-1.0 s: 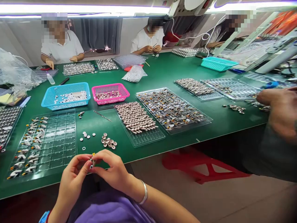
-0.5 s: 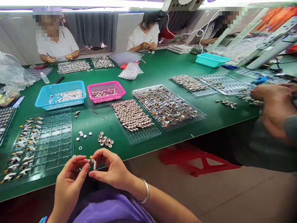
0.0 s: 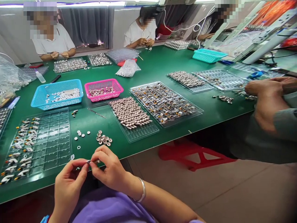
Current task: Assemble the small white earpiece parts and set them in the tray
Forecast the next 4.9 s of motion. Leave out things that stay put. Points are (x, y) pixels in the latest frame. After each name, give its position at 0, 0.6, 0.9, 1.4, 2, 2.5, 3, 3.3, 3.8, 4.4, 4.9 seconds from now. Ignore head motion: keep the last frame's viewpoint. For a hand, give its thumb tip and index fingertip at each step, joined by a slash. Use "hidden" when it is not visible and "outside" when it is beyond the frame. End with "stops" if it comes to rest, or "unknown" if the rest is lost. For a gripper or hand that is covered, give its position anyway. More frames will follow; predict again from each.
white earpiece body with yellow tab: (90, 162) (94, 158) (93, 177) (110, 197) (113, 203) (113, 204) (110, 200) (115, 164) (111, 153) (104, 159) (103, 161)
small white round disc: (89, 133) (89, 133) (89, 133) (89, 133) (89, 133) (89, 133) (89, 133) (89, 133) (92, 144) (98, 162) (99, 164)
left hand: (89, 165)/(87, 164) (90, 167)/(90, 166) (92, 175)/(91, 180) (106, 196)/(101, 202) (95, 203)/(105, 208) (96, 200)/(104, 209) (91, 204)/(102, 209) (86, 169)/(91, 166) (90, 132)/(90, 133) (97, 167)/(96, 159) (97, 169)/(95, 159)
right hand: (93, 165)/(92, 166) (88, 162)/(94, 162) (97, 177)/(96, 178) (107, 197)/(115, 206) (112, 206)/(120, 213) (115, 207)/(116, 211) (113, 203)/(115, 205) (115, 166)/(114, 169) (110, 156)/(112, 159) (101, 163)/(104, 163) (101, 165)/(103, 166)

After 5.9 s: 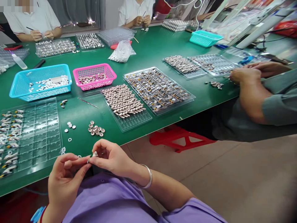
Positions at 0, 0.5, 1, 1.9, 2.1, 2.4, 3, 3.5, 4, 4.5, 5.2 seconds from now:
white earpiece body with yellow tab: (93, 156) (93, 162) (106, 142) (99, 150) (99, 150) (97, 152) (96, 154) (95, 155) (96, 157) (98, 159) (95, 160)
small white round disc: (89, 160) (88, 162) (103, 143) (95, 152) (95, 153) hidden hidden hidden hidden hidden hidden
small round earpiece cap: (92, 133) (92, 133) (93, 132) (91, 154) (90, 154) (92, 154) (91, 158) (90, 158) (91, 162) (91, 163) (92, 164)
left hand: (89, 165)/(78, 160) (87, 164)/(73, 163) (92, 136)/(93, 135) (92, 158)/(91, 151) (93, 158)/(91, 152) (93, 157)/(92, 153) (91, 158)/(91, 157) (91, 161)/(89, 157) (89, 163)/(90, 161) (88, 168)/(94, 169) (93, 166)/(93, 164)
right hand: (88, 166)/(94, 156) (91, 167)/(92, 163) (104, 144)/(106, 147) (97, 152)/(99, 153) (96, 152)/(99, 154) (96, 154)/(99, 156) (94, 157)/(97, 159) (95, 157)/(96, 161) (95, 161)/(97, 163) (93, 172)/(94, 166) (92, 166)/(92, 165)

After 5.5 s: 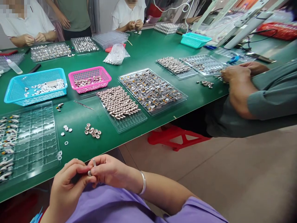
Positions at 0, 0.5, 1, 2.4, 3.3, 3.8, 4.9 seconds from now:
white earpiece body with yellow tab: (93, 167) (98, 172) (97, 166) (97, 172) (95, 172) (95, 171) (97, 175)
small round earpiece cap: (90, 173) (98, 173) (97, 170) (97, 168) (94, 168) (93, 168) (96, 172)
left hand: (92, 173)/(90, 175) (99, 172)/(96, 173) (94, 172)/(96, 169) (87, 174)/(95, 172) (86, 173)/(91, 168) (88, 174)/(89, 166) (97, 176)/(95, 171)
right hand: (92, 173)/(89, 172) (98, 178)/(88, 174) (99, 171)/(95, 170) (99, 171)/(95, 166) (96, 172)/(96, 165) (95, 175)/(95, 165) (99, 174)/(94, 168)

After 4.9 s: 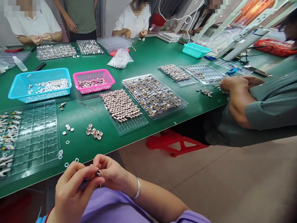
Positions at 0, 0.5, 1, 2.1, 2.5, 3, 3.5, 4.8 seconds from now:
white earpiece body with yellow tab: (99, 175) (99, 174) (94, 174) (94, 172) (93, 168) stops
left hand: (99, 175)/(97, 170) (98, 174)/(97, 170) (89, 168)/(95, 165) (92, 163)/(91, 168) (91, 164)/(88, 169) (91, 165)/(88, 169) (93, 166)/(89, 168) (87, 181)/(96, 170)
right hand: (101, 174)/(96, 168) (100, 175)/(96, 169) (100, 164)/(92, 175) (97, 178)/(96, 168) (94, 172)/(95, 164) (94, 173)/(95, 165) (95, 171)/(95, 166) (96, 166)/(93, 167)

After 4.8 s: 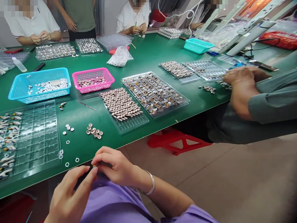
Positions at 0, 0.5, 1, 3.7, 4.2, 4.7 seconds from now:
white earpiece body with yellow tab: (95, 167) (90, 169) (91, 170) (90, 173) (91, 170) (93, 171)
left hand: (87, 181)/(96, 170) (92, 174)/(92, 171) (90, 178)/(91, 171) (91, 173)/(93, 183) (91, 173)/(91, 189) (92, 172)/(93, 190)
right hand: (96, 165)/(92, 167) (97, 170)/(89, 170) (98, 173)/(92, 173) (95, 174)/(88, 173) (93, 175)/(91, 170) (95, 177)/(95, 168)

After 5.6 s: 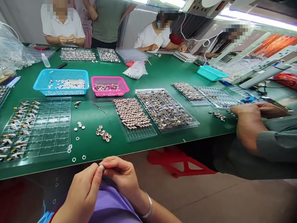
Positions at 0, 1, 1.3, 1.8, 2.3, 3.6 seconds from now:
white earpiece body with yellow tab: (102, 168) (103, 173) (103, 174) (103, 176) (103, 177) (106, 181)
small round earpiece cap: (102, 168) (102, 173) (102, 174) (102, 176) (102, 177) (105, 181)
left hand: (102, 169)/(100, 186) (102, 176)/(104, 190) (103, 179)/(104, 191) (104, 178)/(103, 195) (104, 180)/(103, 196) (105, 182)/(99, 205)
right hand: (102, 174)/(104, 168) (107, 174)/(104, 178) (108, 173)/(104, 180) (108, 178)/(104, 182) (110, 179)/(104, 182) (107, 184)/(112, 187)

